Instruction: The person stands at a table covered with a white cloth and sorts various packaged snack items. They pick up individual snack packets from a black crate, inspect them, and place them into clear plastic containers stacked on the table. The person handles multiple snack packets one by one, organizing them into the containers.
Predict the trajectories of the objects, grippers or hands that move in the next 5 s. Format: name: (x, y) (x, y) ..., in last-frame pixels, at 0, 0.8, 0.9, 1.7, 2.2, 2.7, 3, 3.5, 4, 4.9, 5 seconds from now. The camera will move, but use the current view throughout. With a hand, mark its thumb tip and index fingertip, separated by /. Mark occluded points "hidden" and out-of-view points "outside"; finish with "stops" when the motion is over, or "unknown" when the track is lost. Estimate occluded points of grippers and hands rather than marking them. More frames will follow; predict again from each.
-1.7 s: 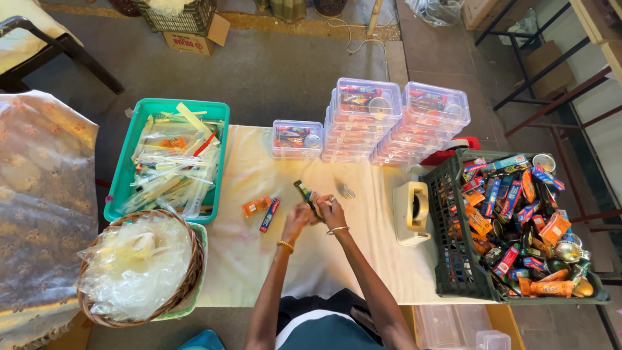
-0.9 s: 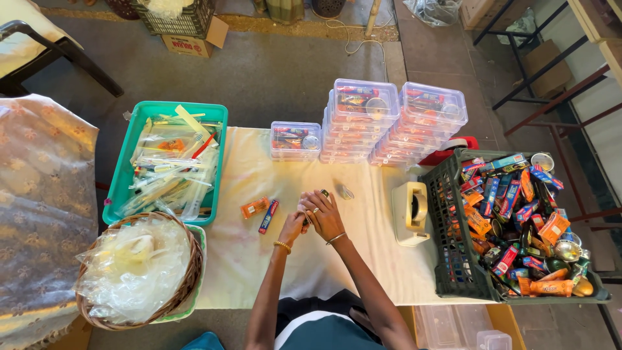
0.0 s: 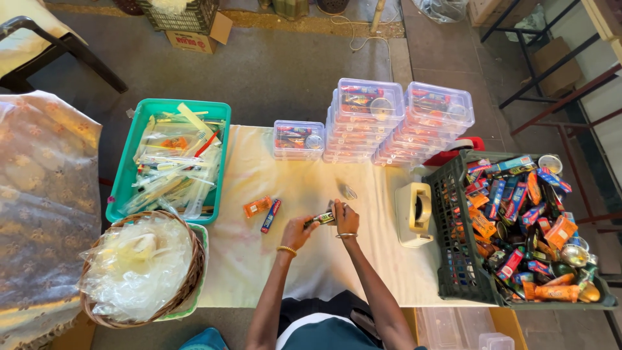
black snack packet: (322, 218) (282, 221) (281, 220) (279, 214) stops
small shiny metal bowl: (346, 190) (342, 201) (333, 208) (311, 214) (314, 210) (305, 209) (316, 207) (313, 208) (310, 209) stops
small greyish wiping cloth: (332, 207) hidden hidden (314, 203) (314, 195) (307, 202) (316, 197) (307, 205) (312, 203) stops
left hand: (318, 223)/(316, 217) (279, 229)/(264, 218) (288, 229)/(279, 221) (300, 211)/(314, 214) (318, 213)/(312, 202) (302, 203)/(305, 196) (314, 206)/(322, 212) (303, 204)/(313, 205) (307, 208)/(308, 201) (303, 203)/(306, 195) (300, 203)/(306, 197)
right hand: (337, 199)/(335, 208) (339, 212)/(338, 199) (329, 219)/(330, 209) (323, 208)/(318, 207) (327, 200)/(316, 201) (317, 206)/(317, 202) (319, 202)/(321, 195) (307, 213)/(306, 207) (312, 211)/(313, 206) stops

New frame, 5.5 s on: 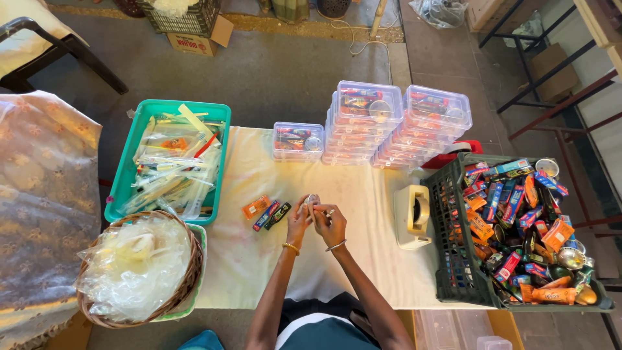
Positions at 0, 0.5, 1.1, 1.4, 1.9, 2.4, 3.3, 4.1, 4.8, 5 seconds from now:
small shiny metal bowl: (310, 204) (309, 204) (313, 217) (315, 210) (310, 209) (312, 209) (316, 210) (318, 218) (321, 210) (321, 210)
small greyish wiping cloth: (314, 200) (312, 201) (315, 206) (320, 203) (323, 213) (307, 210) (324, 199) (319, 203) (332, 200) (307, 207)
left hand: (306, 204)/(309, 196) (300, 202)/(308, 198) (307, 208)/(318, 214) (317, 213)/(321, 206) (315, 216)/(304, 190) (312, 206)/(317, 204) (315, 210)/(316, 204) (326, 224)/(326, 209) (330, 220)/(322, 200) (310, 211)/(317, 211)
right hand: (317, 210)/(318, 206) (316, 209)/(317, 204) (316, 209)/(315, 203) (322, 211)/(317, 200) (332, 203)/(330, 202) (312, 218)/(310, 205) (330, 203)/(327, 192) (325, 204)/(323, 196) (341, 200)/(334, 208) (314, 213)/(311, 201)

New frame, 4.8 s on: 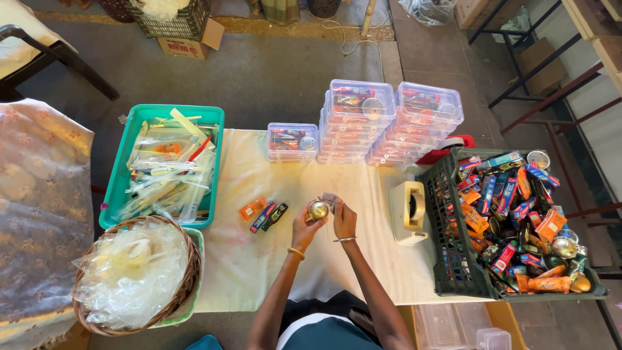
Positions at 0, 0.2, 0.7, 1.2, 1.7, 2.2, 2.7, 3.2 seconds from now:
small shiny metal bowl: (318, 209) (319, 209) (321, 210) (302, 210) (311, 217) (309, 224) (307, 229) (272, 228)
small greyish wiping cloth: (328, 199) (304, 207) (324, 198) (317, 203) (309, 206) (295, 206) (330, 222) (341, 231)
left hand: (328, 219)/(319, 200) (308, 210)/(315, 210) (322, 219)/(325, 205) (314, 214)/(304, 201) (319, 228)/(315, 217) (309, 220)/(312, 212) (312, 238)/(305, 222) (272, 238)/(268, 224)
right hand: (338, 199)/(331, 206) (311, 212)/(307, 201) (334, 199)/(324, 192) (319, 203)/(318, 197) (318, 207)/(307, 198) (300, 223)/(293, 207) (325, 219)/(325, 217) (341, 226)/(356, 216)

